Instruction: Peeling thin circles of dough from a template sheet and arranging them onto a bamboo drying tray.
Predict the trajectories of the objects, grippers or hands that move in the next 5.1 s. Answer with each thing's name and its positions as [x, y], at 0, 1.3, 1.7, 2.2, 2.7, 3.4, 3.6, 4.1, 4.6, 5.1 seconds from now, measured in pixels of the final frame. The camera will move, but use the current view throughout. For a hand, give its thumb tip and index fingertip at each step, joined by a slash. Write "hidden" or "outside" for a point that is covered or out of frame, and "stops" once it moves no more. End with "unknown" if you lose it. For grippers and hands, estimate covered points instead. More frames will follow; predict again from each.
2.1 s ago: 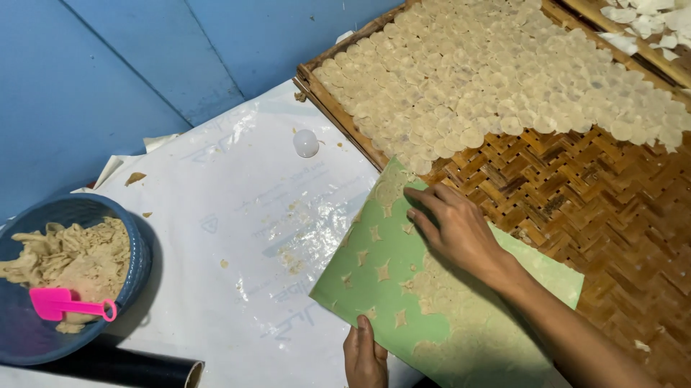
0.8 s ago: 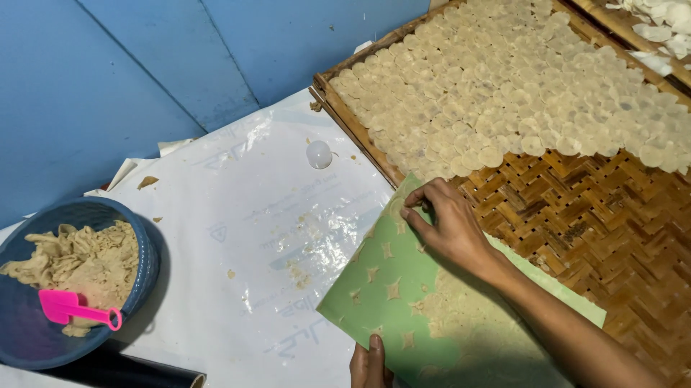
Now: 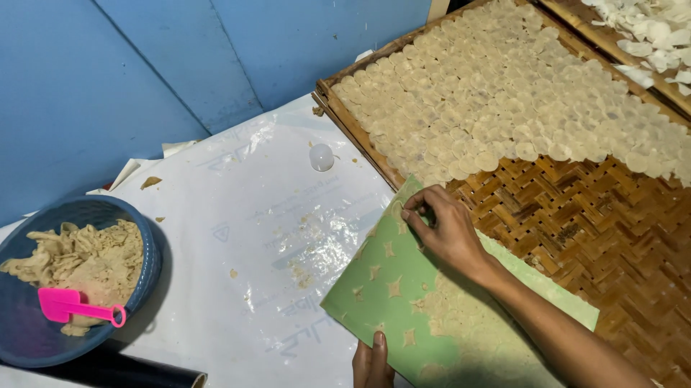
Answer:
thin dough circle: [415, 208] [428, 232] [386, 307] [398, 291] [488, 182] [503, 162] stops
left hand: [381, 340]/[384, 311] [376, 339]/[383, 314] [380, 335]/[392, 324] [379, 337]/[391, 337] [386, 336]/[372, 309] [385, 343]/[359, 355] [389, 346]/[377, 353] [389, 342]/[380, 348] [384, 348]/[361, 327] [387, 348]/[351, 327]
right hand: [407, 216]/[409, 212] [441, 232]/[431, 230] [395, 300]/[391, 303] [410, 290]/[409, 291] [499, 182]/[501, 177] [506, 164]/[511, 161] [485, 178]/[490, 168] [453, 229]/[443, 220] [451, 227]/[450, 221] [464, 225]/[460, 219]

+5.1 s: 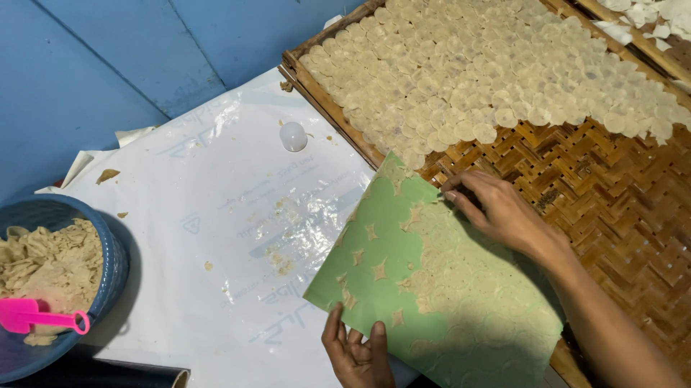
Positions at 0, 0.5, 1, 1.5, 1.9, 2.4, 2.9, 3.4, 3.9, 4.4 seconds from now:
green template sheet with dough: [437, 288] [441, 288] [441, 288] [443, 289] [449, 294] [451, 297] [443, 290] stops
thin dough circle: [436, 200] [439, 200] [440, 199] [482, 175] [510, 133] [516, 137] hidden hidden hidden hidden
left hand: [379, 330]/[342, 312] [377, 330]/[326, 303] [370, 332]/[303, 318] [374, 333]/[332, 304] [377, 337]/[338, 309] [380, 339]/[345, 312] [379, 334]/[345, 304] stops
right hand: [452, 198]/[447, 193] [445, 204]/[443, 197] [446, 204]/[443, 198] [494, 177]/[490, 168] [516, 134]/[519, 126] [507, 146]/[519, 114] [407, 179]/[397, 163] [393, 170]/[394, 167] [395, 177]/[393, 174] [398, 172]/[397, 171]

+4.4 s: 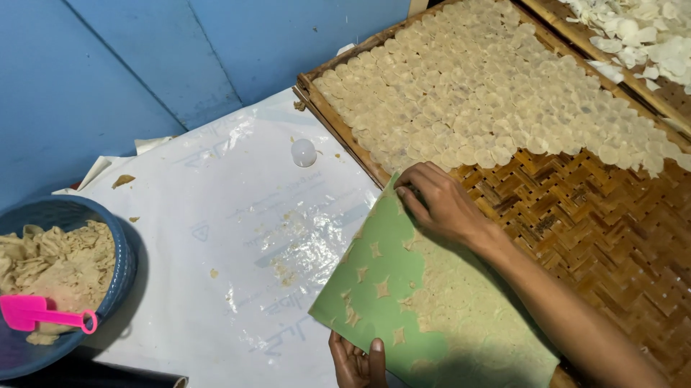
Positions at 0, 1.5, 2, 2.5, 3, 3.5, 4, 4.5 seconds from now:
thin dough circle: [397, 191] [414, 198] [409, 195] [411, 193] hidden hidden hidden hidden
right hand: [401, 191]/[400, 190] [427, 194]/[424, 188] [418, 190]/[418, 184] [418, 186]/[415, 176] [418, 242]/[415, 227] [426, 227]/[428, 220] [428, 245]/[417, 232] [427, 248]/[431, 246]

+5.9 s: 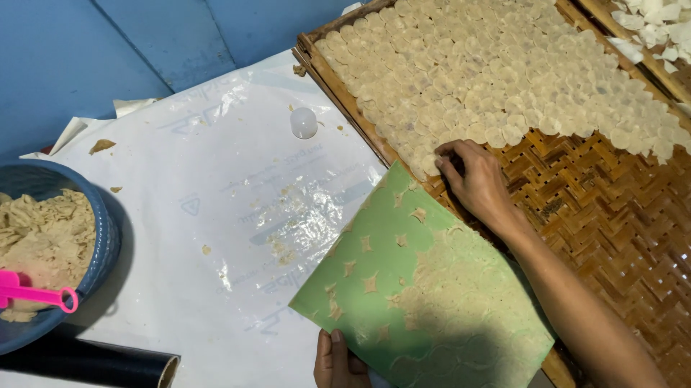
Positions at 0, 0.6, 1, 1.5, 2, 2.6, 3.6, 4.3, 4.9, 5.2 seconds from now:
green template sheet with dough: [428, 290] [416, 283] [418, 284] [418, 283] [419, 281] [432, 282] [423, 275] [425, 274] [424, 272] [407, 263]
thin dough circle: hidden [430, 241] [431, 247] [438, 253] [446, 164] stops
thin dough circle: hidden hidden hidden hidden hidden [428, 258] [418, 254] [453, 187] [463, 151] [463, 153]
left hand: [335, 336]/[341, 317] [322, 322]/[334, 305] [323, 324]/[332, 304] [324, 320]/[335, 308] [325, 321]/[335, 307] [350, 319]/[369, 311] [346, 324]/[360, 305] [348, 323]/[364, 305] [348, 323]/[359, 302] [339, 325]/[344, 299]
right hand: [441, 162]/[441, 153] [445, 248]/[424, 233] [436, 249]/[436, 242] [448, 249]/[440, 245] [455, 162]/[454, 157] [462, 174]/[461, 158] [420, 258]/[424, 253] [464, 184]/[464, 178] [474, 154]/[477, 137] [461, 209]/[454, 198]

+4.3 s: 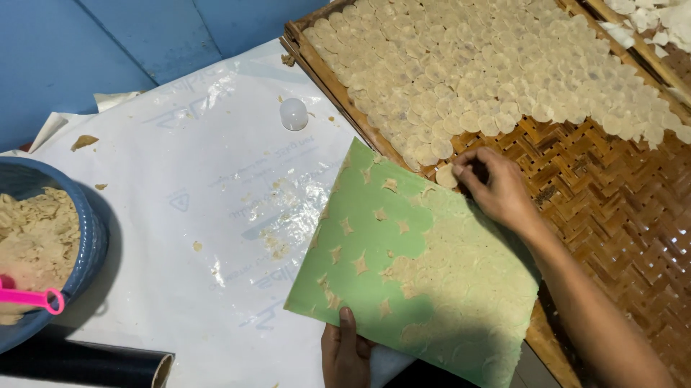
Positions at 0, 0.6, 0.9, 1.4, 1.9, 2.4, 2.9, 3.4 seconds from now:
green template sheet with dough: [419, 264] [418, 261] [401, 253] [403, 254] stops
thin dough circle: [446, 176] [456, 139] stops
thin dough circle: hidden hidden [429, 216] [429, 216] [431, 216] [431, 221] [444, 200] [475, 134]
left hand: [342, 314]/[358, 296] [342, 314]/[353, 293] [334, 316]/[338, 290] [336, 315]/[343, 290] [337, 316]/[344, 291] stops
right hand: [457, 172]/[457, 167] [467, 141]/[470, 124] [454, 197]/[447, 186] [434, 221]/[438, 214] [436, 219]/[439, 215] [436, 227]/[438, 220] [457, 204]/[455, 195] [474, 140]/[479, 132]

